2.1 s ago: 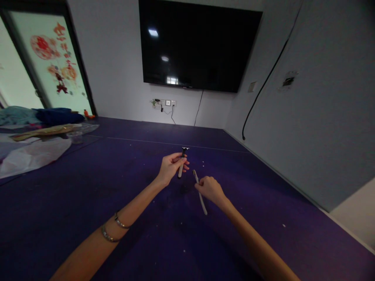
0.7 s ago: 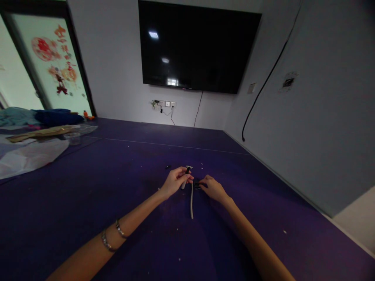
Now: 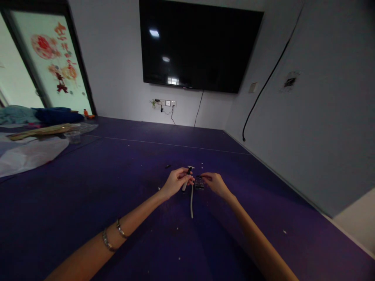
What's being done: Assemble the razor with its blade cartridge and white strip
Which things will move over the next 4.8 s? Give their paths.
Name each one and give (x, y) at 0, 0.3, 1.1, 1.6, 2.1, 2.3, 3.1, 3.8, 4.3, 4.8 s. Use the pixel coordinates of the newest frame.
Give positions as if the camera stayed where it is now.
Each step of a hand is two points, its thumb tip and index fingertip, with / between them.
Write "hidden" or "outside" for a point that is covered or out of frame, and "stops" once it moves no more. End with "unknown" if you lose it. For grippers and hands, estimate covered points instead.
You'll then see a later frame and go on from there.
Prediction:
razor with grey and black handle: (187, 179) (187, 180) (190, 180) (190, 180) (191, 181) (191, 181) (191, 182) (181, 169) (185, 175) (188, 185)
dark razor blade cartridge: hidden (201, 176) (193, 171) (193, 171) (193, 172) (193, 172) (193, 172) (181, 157) (185, 160) hidden
left hand: (193, 175)/(192, 174) (193, 176)/(192, 174) (197, 188)/(190, 186) (198, 187)/(190, 187) (198, 187)/(191, 186) (198, 187)/(192, 187) (198, 187)/(191, 187) (187, 166)/(185, 166) (191, 169)/(193, 166) (173, 169)/(172, 173)
right hand: (204, 178)/(199, 177) (206, 177)/(200, 175) (200, 172)/(197, 164) (200, 173)/(195, 164) (199, 174)/(195, 164) (200, 174)/(195, 165) (200, 174)/(195, 168) (198, 173)/(196, 175) (186, 182)/(187, 189) (188, 187)/(192, 197)

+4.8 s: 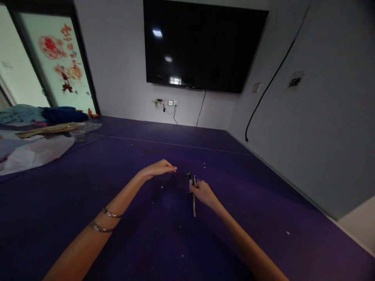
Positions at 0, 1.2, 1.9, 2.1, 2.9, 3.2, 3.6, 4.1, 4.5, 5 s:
dark razor blade cartridge: hidden hidden (169, 166) (169, 165) (186, 166) (191, 170) (194, 172) (195, 174) (193, 174) (191, 173)
right hand: (190, 186)/(195, 196) (204, 176)/(206, 184) (215, 179)/(216, 186) (215, 179)/(216, 186) (215, 179)/(216, 185) (213, 175)/(213, 181) (199, 173)/(198, 172) (197, 174)/(195, 171) (194, 177)/(191, 168) (194, 178)/(193, 174)

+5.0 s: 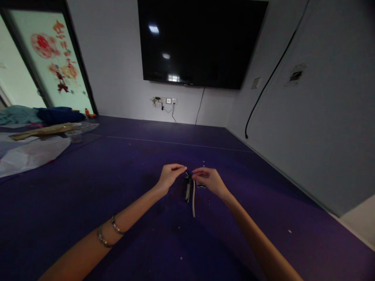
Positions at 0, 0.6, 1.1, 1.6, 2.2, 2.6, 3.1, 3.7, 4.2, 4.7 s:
dark razor blade cartridge: (189, 173) (190, 174) (193, 174) (206, 179) (204, 181) (203, 182) (202, 182) hidden hidden hidden
left hand: (187, 168)/(187, 168) (187, 170)/(187, 170) (190, 173)/(190, 174) (198, 186)/(199, 178) (200, 187)/(199, 184) (200, 187)/(199, 184) (199, 187)/(200, 186) (199, 187)/(201, 186) (198, 180)/(196, 176) (191, 195)/(185, 197)
right hand: (193, 177)/(192, 173) (194, 176)/(193, 174) (198, 175)/(197, 174) (209, 179)/(206, 178) (207, 181)/(203, 180) (206, 181)/(203, 180) (206, 181)/(202, 181) (209, 179)/(206, 178) stops

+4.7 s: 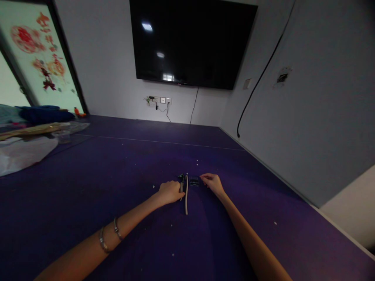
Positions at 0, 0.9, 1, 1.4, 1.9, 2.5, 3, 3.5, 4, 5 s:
razor with grey and black handle: (182, 187) (184, 180) (186, 183) (213, 188) (239, 191) (240, 193) (245, 200) stops
long curved white strip: (186, 194) (186, 194) (186, 194) (186, 194) (187, 194) (187, 194) (205, 199) (252, 194) (255, 199) (263, 212)
clear tray of blade cartridges: (194, 181) (194, 181) (194, 181) (194, 181) (194, 181) (194, 181) (194, 181) (194, 181) (194, 181) (212, 190)
left hand: (184, 194)/(178, 196) (184, 188)/(181, 191) (186, 190)/(183, 192) (190, 195)/(186, 196) (191, 193)/(185, 194) (188, 191)/(185, 194) (205, 197)/(200, 195) (201, 185)/(198, 181) (192, 184)/(193, 176) (210, 195)/(214, 179)
right hand: (202, 177)/(200, 178) (192, 178)/(190, 176) (187, 181)/(187, 179) (211, 184)/(210, 183) (239, 189)/(237, 190) (235, 186)/(232, 184) (205, 186)/(206, 179) (244, 181)/(241, 179) (246, 188)/(245, 189) (231, 195)/(225, 181)

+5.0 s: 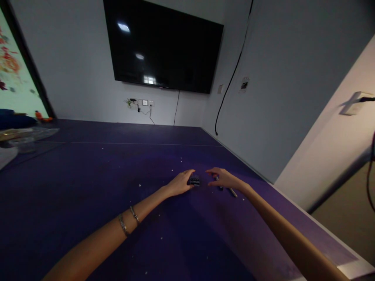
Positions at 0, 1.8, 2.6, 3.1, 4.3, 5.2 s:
clear tray of blade cartridges: (194, 181) (232, 179) stops
left hand: (193, 186)/(196, 171) (175, 179)/(174, 175) (156, 177)/(157, 174) (133, 180)/(132, 175) stops
right hand: (210, 184)/(206, 172) (237, 183)/(231, 174) (199, 172)/(197, 163) (187, 179)/(187, 173) stops

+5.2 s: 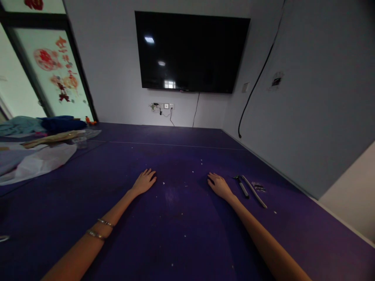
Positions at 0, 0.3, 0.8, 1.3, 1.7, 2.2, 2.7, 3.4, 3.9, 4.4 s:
razor with grey and black handle: (243, 187) (243, 187) (243, 187) (242, 186) (242, 185) (209, 179) (197, 178) (179, 179) stops
long curved white strip: (254, 191) (254, 191) (254, 191) (254, 191) (254, 191) (254, 191) (254, 191) (254, 191) (252, 191) (206, 184)
left hand: (156, 177)/(155, 172) (156, 178)/(155, 172) (156, 177)/(155, 171) (155, 177)/(155, 172) (161, 175)/(163, 173) (206, 179)/(205, 187) (199, 179)/(197, 184) (183, 178)/(180, 178) stops
right hand: (209, 181)/(207, 176) (214, 176)/(211, 170) (245, 186)/(246, 187) (244, 192)/(245, 194) (243, 191)/(243, 193) (213, 186)/(211, 190) (203, 190)/(204, 192) (258, 196)/(261, 201) (252, 193)/(255, 197) (206, 185)/(208, 189)

